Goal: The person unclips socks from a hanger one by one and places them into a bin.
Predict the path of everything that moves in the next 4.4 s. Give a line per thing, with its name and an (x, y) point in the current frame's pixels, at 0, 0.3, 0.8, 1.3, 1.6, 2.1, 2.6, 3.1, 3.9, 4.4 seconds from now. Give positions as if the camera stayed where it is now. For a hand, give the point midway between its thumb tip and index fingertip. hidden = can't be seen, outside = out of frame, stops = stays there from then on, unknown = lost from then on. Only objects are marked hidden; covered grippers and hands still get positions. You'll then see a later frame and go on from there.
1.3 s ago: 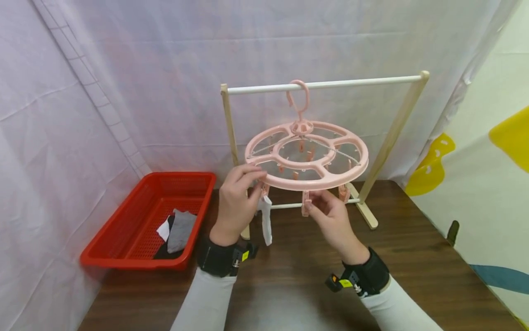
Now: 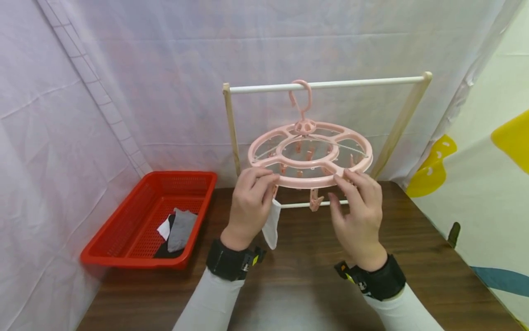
left hand: (274, 179) (278, 180) (280, 182) (277, 179) (264, 175) (261, 171) (262, 172) (264, 175) (279, 180) (280, 182)

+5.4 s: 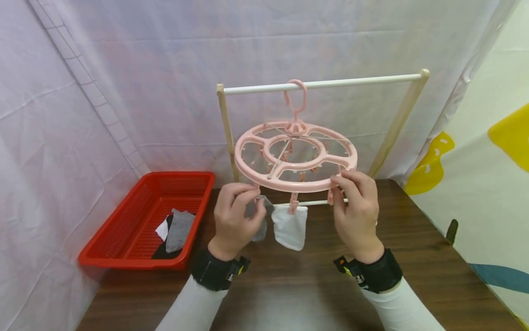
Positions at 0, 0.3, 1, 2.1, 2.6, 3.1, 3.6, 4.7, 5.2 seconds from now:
white sock: (290, 226) (290, 226) (293, 228) (296, 237) (297, 239) stops
left hand: (258, 195) (275, 212) (287, 219) (297, 233) (299, 235) stops
right hand: (331, 180) (330, 181) (328, 181) (326, 184) (325, 185) (322, 192) (308, 209) (291, 210) (292, 209)

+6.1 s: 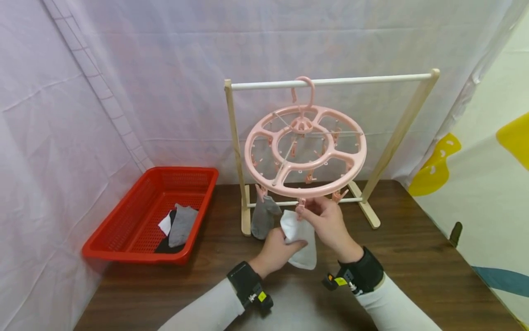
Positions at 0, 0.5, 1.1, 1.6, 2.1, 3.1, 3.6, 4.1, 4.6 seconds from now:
white sock: (301, 239) (299, 240) (291, 242) (274, 241) (257, 229) (174, 190) (164, 193) (175, 207) (174, 207)
left hand: (301, 235) (301, 233) (294, 236) (277, 237) (261, 224) (177, 186) (165, 189) (178, 202) (179, 202)

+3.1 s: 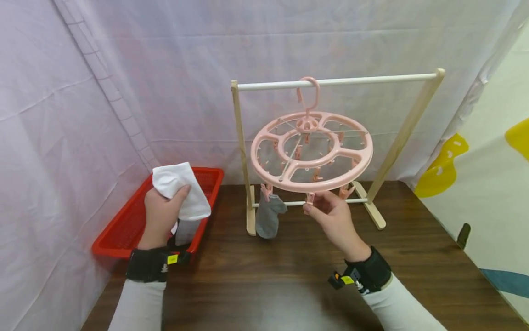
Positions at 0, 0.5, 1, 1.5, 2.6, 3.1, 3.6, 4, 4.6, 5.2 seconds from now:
white sock: (183, 190) (172, 193) (183, 207) (181, 207) (183, 226) stops
left hand: (183, 186) (171, 189) (184, 202) (185, 202) (186, 194) (199, 191) (225, 190) (238, 182) (267, 176) (271, 176)

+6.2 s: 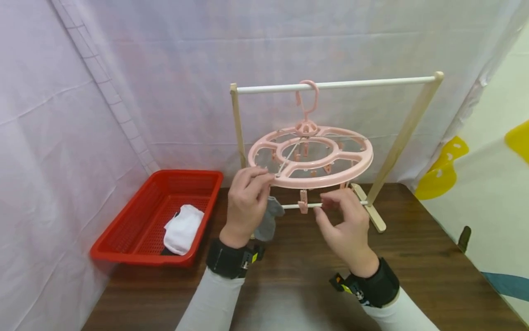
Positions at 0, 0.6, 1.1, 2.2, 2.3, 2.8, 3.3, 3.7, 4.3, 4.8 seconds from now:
left hand: (269, 178) (269, 177) (271, 178) (264, 174) (264, 174) (270, 177) (278, 181) (274, 178) (261, 179) (287, 206)
right hand: (316, 202) (318, 181) (322, 179) (336, 178) (335, 179) (323, 181) (318, 181) (325, 178) (332, 178) (333, 178)

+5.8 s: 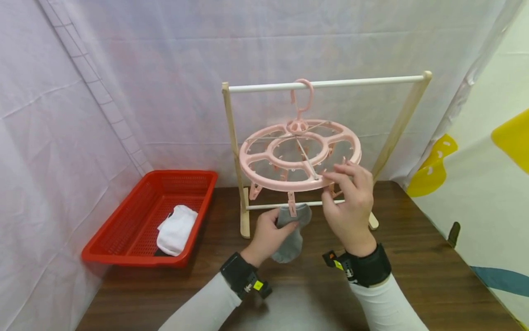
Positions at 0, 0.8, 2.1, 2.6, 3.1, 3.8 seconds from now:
right hand: (325, 180) (318, 197) (292, 215) (291, 208) (291, 205) (291, 203)

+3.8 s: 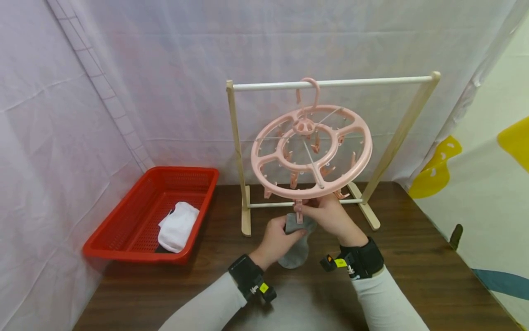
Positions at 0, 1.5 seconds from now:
gray sock: (296, 241) (263, 234)
left hand: (302, 226) (267, 220)

